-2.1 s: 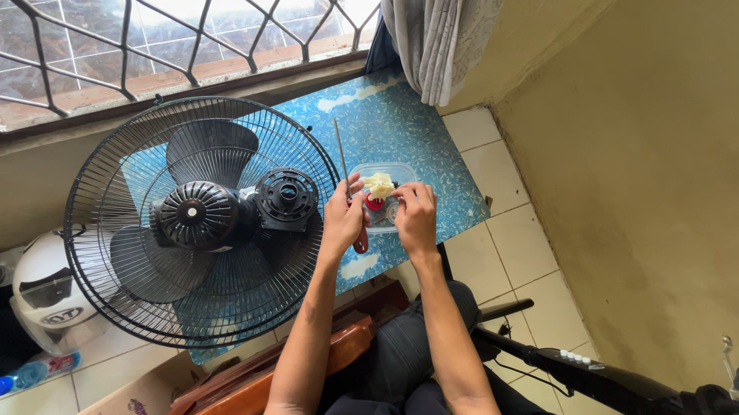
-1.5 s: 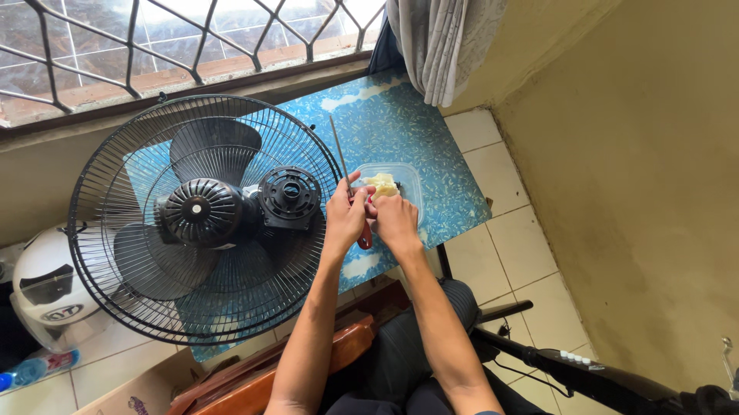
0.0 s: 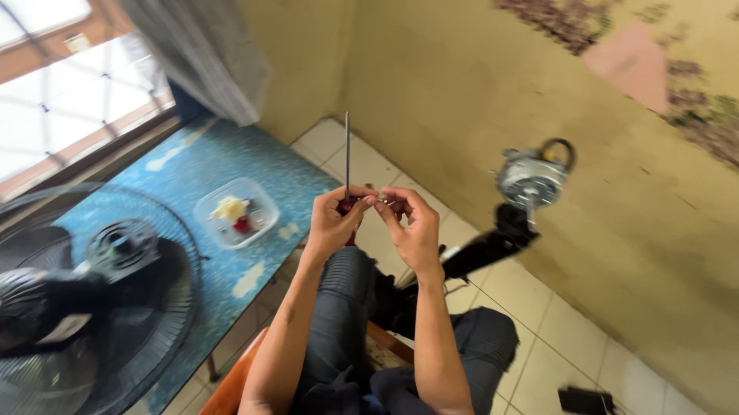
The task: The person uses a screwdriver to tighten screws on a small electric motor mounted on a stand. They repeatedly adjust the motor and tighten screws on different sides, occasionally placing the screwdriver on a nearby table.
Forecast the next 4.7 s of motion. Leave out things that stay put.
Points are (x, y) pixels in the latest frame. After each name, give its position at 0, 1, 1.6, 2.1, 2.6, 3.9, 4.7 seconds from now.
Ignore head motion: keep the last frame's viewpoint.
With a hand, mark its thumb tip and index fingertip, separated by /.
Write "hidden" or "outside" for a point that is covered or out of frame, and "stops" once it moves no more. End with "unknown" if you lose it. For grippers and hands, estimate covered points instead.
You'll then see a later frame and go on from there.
red-handled screwdriver: (348, 179) (492, 181) (494, 174) (494, 170) (493, 167) (468, 169) (445, 191)
silver electric fan motor: (531, 179) (531, 179) (531, 179) (531, 179) (531, 179) (529, 192) (525, 198)
small metal screw: (385, 201) (522, 215) (522, 208) (524, 204) (522, 203) hidden hidden
left hand: (372, 196)/(374, 193) (511, 211)/(512, 206) (516, 206)/(516, 202) (516, 203)/(517, 198) (514, 198)/(513, 197) (476, 192)/(468, 192) (477, 216)/(471, 213)
right hand: (377, 204)/(383, 191) (528, 224)/(531, 212) (531, 206)/(521, 209) (526, 211)/(527, 202) (531, 208)/(532, 200) (551, 202)/(548, 199) (538, 225)/(539, 218)

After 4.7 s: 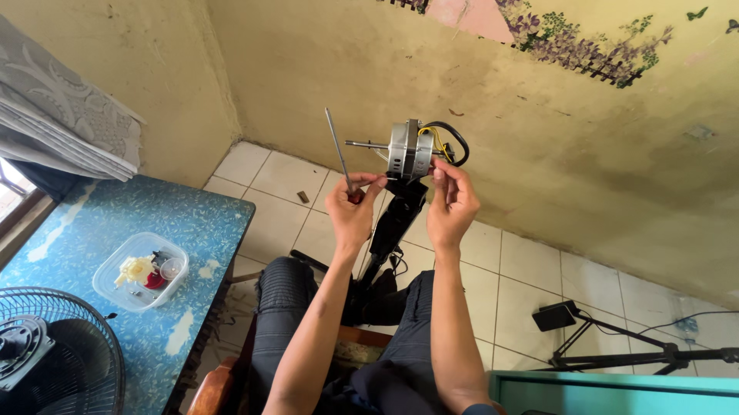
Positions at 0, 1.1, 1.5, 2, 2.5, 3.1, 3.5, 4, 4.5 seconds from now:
red-handled screwdriver: (343, 165) (349, 171) (354, 167) (361, 162) (359, 162) (370, 167) (367, 171) (383, 173) (364, 164)
left hand: (382, 180)/(376, 178) (391, 176)/(379, 190) (391, 173)/(375, 190) (402, 174)/(389, 176) (402, 173)/(395, 175) (398, 178)/(393, 178) (396, 178)/(393, 177) (399, 180)/(392, 179) (394, 176)/(391, 176)
right hand: (438, 171)/(437, 164) (427, 174)/(426, 168) (428, 175)/(430, 170) (425, 176)/(427, 174) (423, 175)/(423, 175) stops

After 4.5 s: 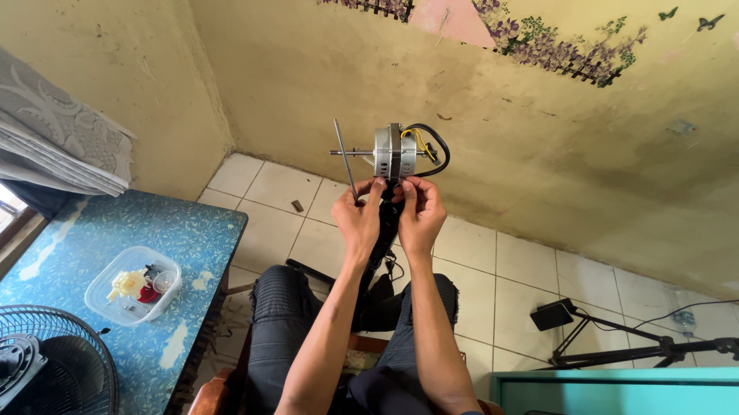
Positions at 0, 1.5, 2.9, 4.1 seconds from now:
red-handled screwdriver: (349, 169) (381, 168) (397, 170) (398, 170)
left hand: (378, 181)/(376, 181) (401, 185)/(382, 186) (397, 182)/(385, 185) (395, 182)/(384, 185)

